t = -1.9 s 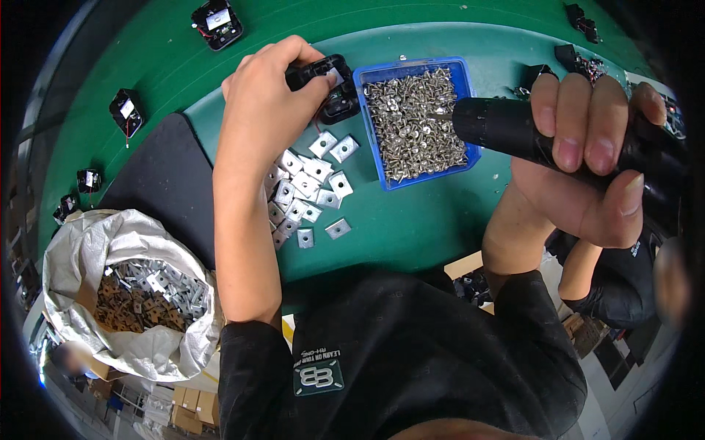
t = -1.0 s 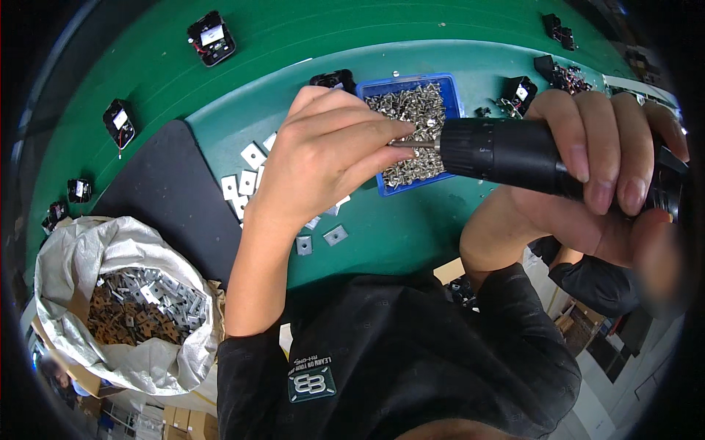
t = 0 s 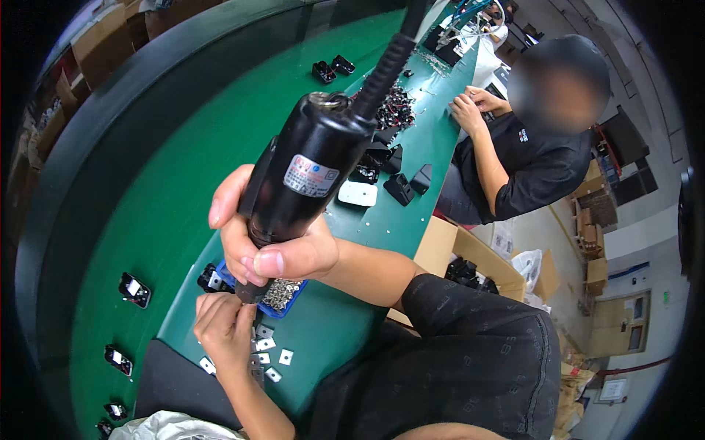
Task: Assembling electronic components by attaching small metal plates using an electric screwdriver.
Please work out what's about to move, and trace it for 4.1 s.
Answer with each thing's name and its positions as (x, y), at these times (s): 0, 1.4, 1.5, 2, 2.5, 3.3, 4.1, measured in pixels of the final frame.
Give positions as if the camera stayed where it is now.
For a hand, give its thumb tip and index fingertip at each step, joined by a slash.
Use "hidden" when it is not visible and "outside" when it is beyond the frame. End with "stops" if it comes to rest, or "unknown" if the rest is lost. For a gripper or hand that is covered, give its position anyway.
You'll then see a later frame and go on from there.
black electric screwdriver: (295, 181) (284, 273) (258, 290) (201, 264) (203, 253) (203, 255) (192, 297)
black plastic housing with wires: (211, 279) (211, 279) (211, 279) (223, 284) (223, 280) stops
left hand: (253, 304)/(241, 304) (263, 292)/(250, 290) (264, 297)/(245, 286) (244, 304)/(200, 263) (241, 299)/(202, 260) (239, 298)/(202, 260) (243, 292)/(205, 260)
right hand: (260, 268)/(213, 210) (297, 316)/(252, 229) (278, 316)/(225, 230) (207, 266)/(168, 212) (198, 245)/(170, 200) (202, 250)/(170, 210) (225, 324)/(164, 279)

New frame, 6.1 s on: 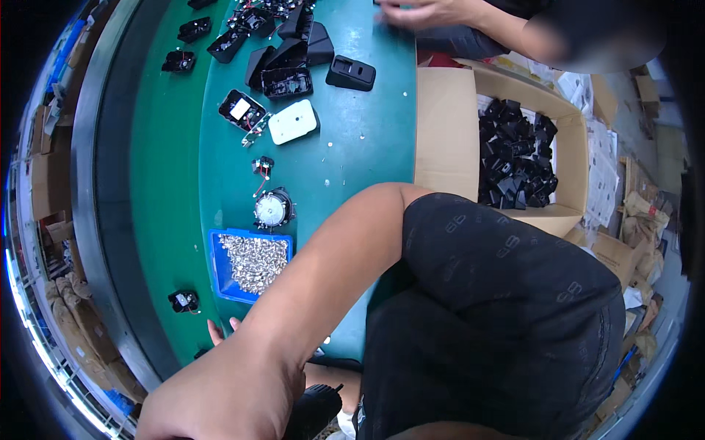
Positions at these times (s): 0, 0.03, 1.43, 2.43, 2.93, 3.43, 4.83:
black electric screwdriver: (308, 412) (308, 413) (289, 404) (175, 432) hidden hidden (181, 317)
black plastic housing with wires: hidden hidden (253, 316) (262, 307) (266, 310) (268, 313) (270, 307)

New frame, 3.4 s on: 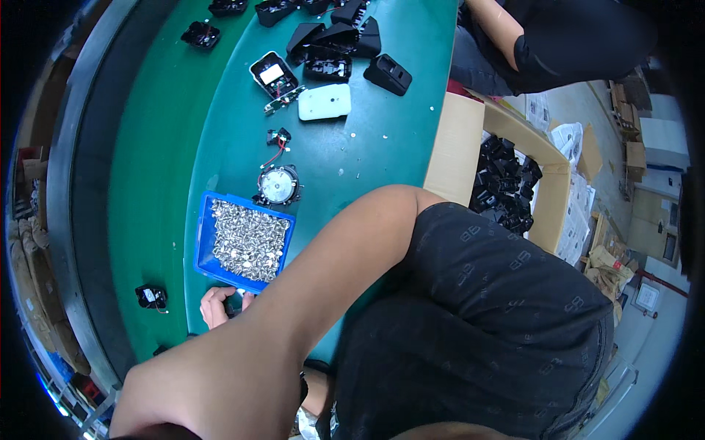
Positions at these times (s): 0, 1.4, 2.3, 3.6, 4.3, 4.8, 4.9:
black electric screwdriver: hidden (147, 289) (143, 252) outside (120, 221) (140, 194) (140, 192)
black plastic housing with wires: (201, 35) (201, 35) (201, 35) (192, 63) (152, 106) (208, 275) (210, 273)
left hand: (308, 337)/(293, 333) (257, 292)/(246, 294) (241, 289)/(235, 295) (188, 73)/(180, 74) (167, 108)/(163, 108) (214, 267)/(209, 272) (218, 266)/(213, 271)

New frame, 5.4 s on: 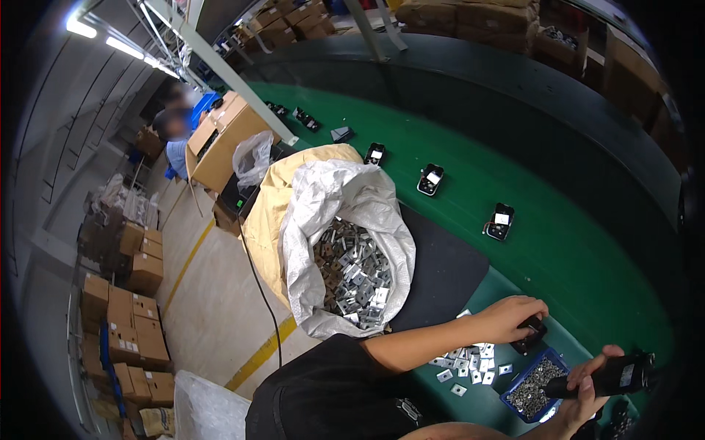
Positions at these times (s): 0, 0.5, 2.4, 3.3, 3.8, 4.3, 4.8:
black electric screwdriver: (604, 378) (602, 386) (587, 401) (582, 365) (577, 357) (559, 355) (553, 357)
left hand: (528, 335)/(538, 320) (523, 337)/(533, 325) (530, 381)/(532, 373) (513, 360)/(544, 321) (513, 360)/(547, 323) (514, 355)/(546, 322) (511, 354)/(547, 324)
right hand: (588, 377)/(611, 343) (585, 381)/(609, 352) (597, 431)/(630, 379) (579, 372)/(614, 345) (577, 368)/(610, 340) (542, 381)/(577, 345) (536, 385)/(572, 353)

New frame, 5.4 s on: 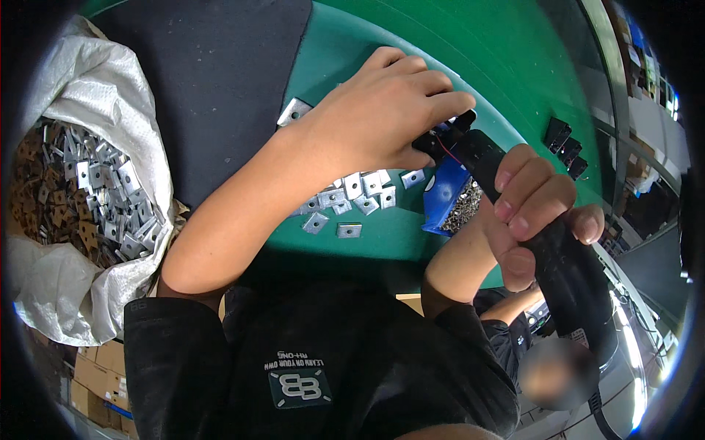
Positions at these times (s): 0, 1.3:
black electric screwdriver: (540, 231) (571, 263)
black plastic housing with wires: (445, 134) (441, 47)
left hand: (416, 149)/(472, 100) (451, 65)/outside
right hand: (499, 286)/(587, 231) (564, 291)/(617, 259)

